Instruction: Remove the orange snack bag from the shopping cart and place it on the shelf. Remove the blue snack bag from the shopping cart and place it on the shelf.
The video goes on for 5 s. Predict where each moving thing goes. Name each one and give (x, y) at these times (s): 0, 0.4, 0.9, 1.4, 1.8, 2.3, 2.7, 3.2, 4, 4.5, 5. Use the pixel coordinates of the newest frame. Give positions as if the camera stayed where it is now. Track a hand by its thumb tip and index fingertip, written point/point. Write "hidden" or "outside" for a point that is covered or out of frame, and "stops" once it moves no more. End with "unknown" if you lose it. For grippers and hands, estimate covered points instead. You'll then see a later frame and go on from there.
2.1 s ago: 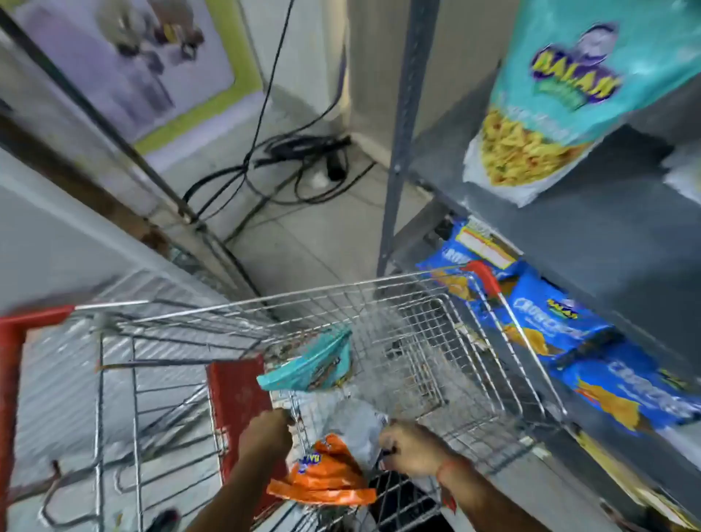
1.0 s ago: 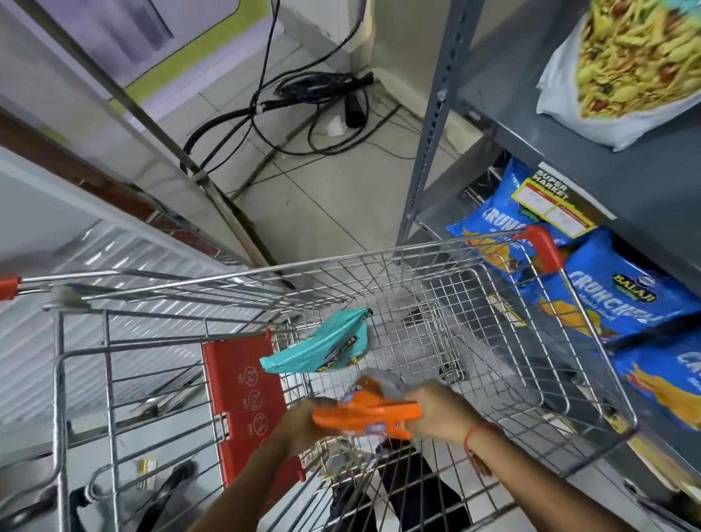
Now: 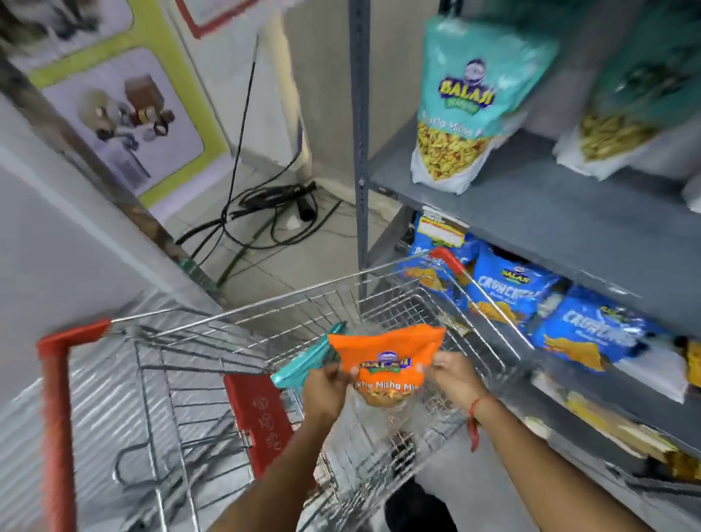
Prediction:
orange Balaji Tikha Mitha Mix pouch: (386, 375) (486, 296) outside outside outside outside outside outside stops
teal Balaji Khatta Mitha Mix pouch: (307, 363) (307, 363) (307, 363) (307, 363) (307, 363) (307, 363) (307, 363) (307, 363) (322, 358) (359, 344) (585, 291)
left hand: (354, 365)/(351, 386) (438, 267)/(425, 296) outside outside outside outside outside (362, 258)/(358, 261) (309, 379)/(303, 386) (332, 352)/(326, 368) (522, 233)/(510, 246)
right hand: (421, 374)/(418, 373) (556, 299)/(556, 312) unknown

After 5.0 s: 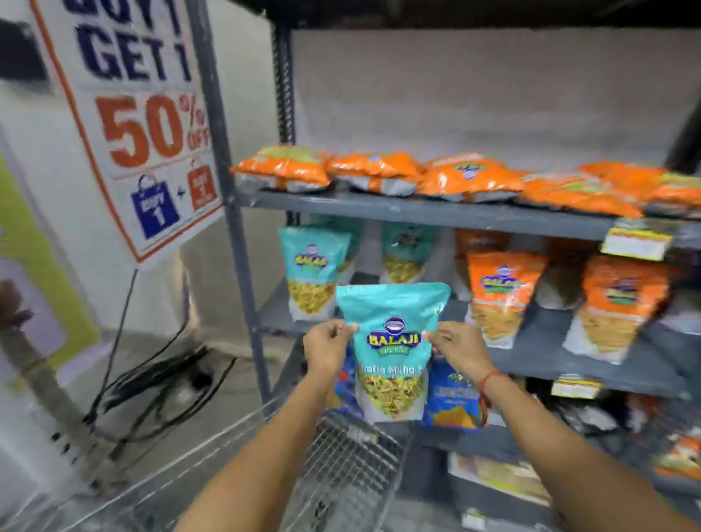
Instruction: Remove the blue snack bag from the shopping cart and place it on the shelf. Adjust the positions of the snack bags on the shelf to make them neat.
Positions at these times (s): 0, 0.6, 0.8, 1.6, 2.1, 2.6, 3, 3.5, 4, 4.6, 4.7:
teal Balaji Khatta Mitha Mix pouch: (392, 351) (461, 261) (447, 275) (418, 281) (417, 288) (409, 291) (412, 284) stops
left hand: (353, 329)/(351, 339) (425, 218)/(419, 224) (413, 234)/(409, 242) (396, 264)/(397, 266) (406, 312)/(396, 295) (399, 317)/(386, 302) (428, 293)/(422, 293) (480, 341)/(464, 324) (482, 331)/(466, 322) (549, 353)/(547, 341) (571, 357)/(560, 342)
right hand: (425, 337)/(429, 344) (504, 234)/(503, 248) (485, 251)/(496, 270) (439, 276)/(441, 287) (423, 324)/(429, 307) (412, 326)/(417, 310) (451, 333)/(459, 320) (513, 347)/(525, 337) (498, 339)/(503, 326) (607, 367)/(617, 359) (616, 365)/(632, 356)

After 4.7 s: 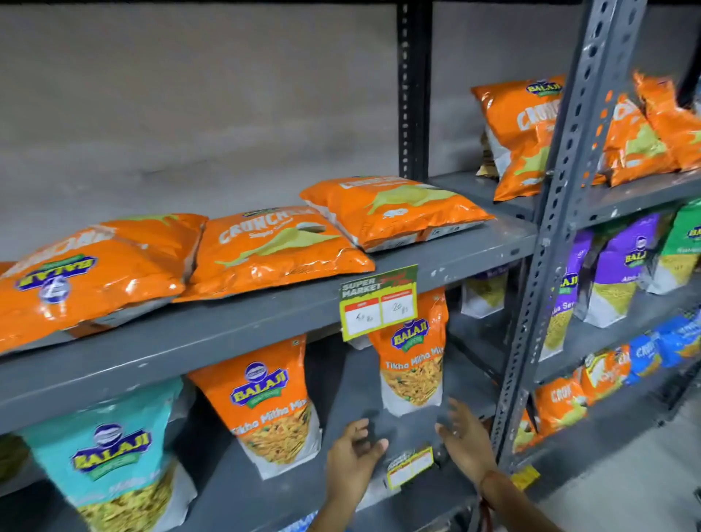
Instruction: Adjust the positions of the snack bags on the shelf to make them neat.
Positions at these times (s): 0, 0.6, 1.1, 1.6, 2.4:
left hand: (387, 447)/(372, 426) (403, 407)/(382, 396) (343, 496)/(322, 472) outside outside
right hand: (435, 426)/(447, 398) (427, 402)/(427, 379) (404, 445)/(434, 414) outside outside

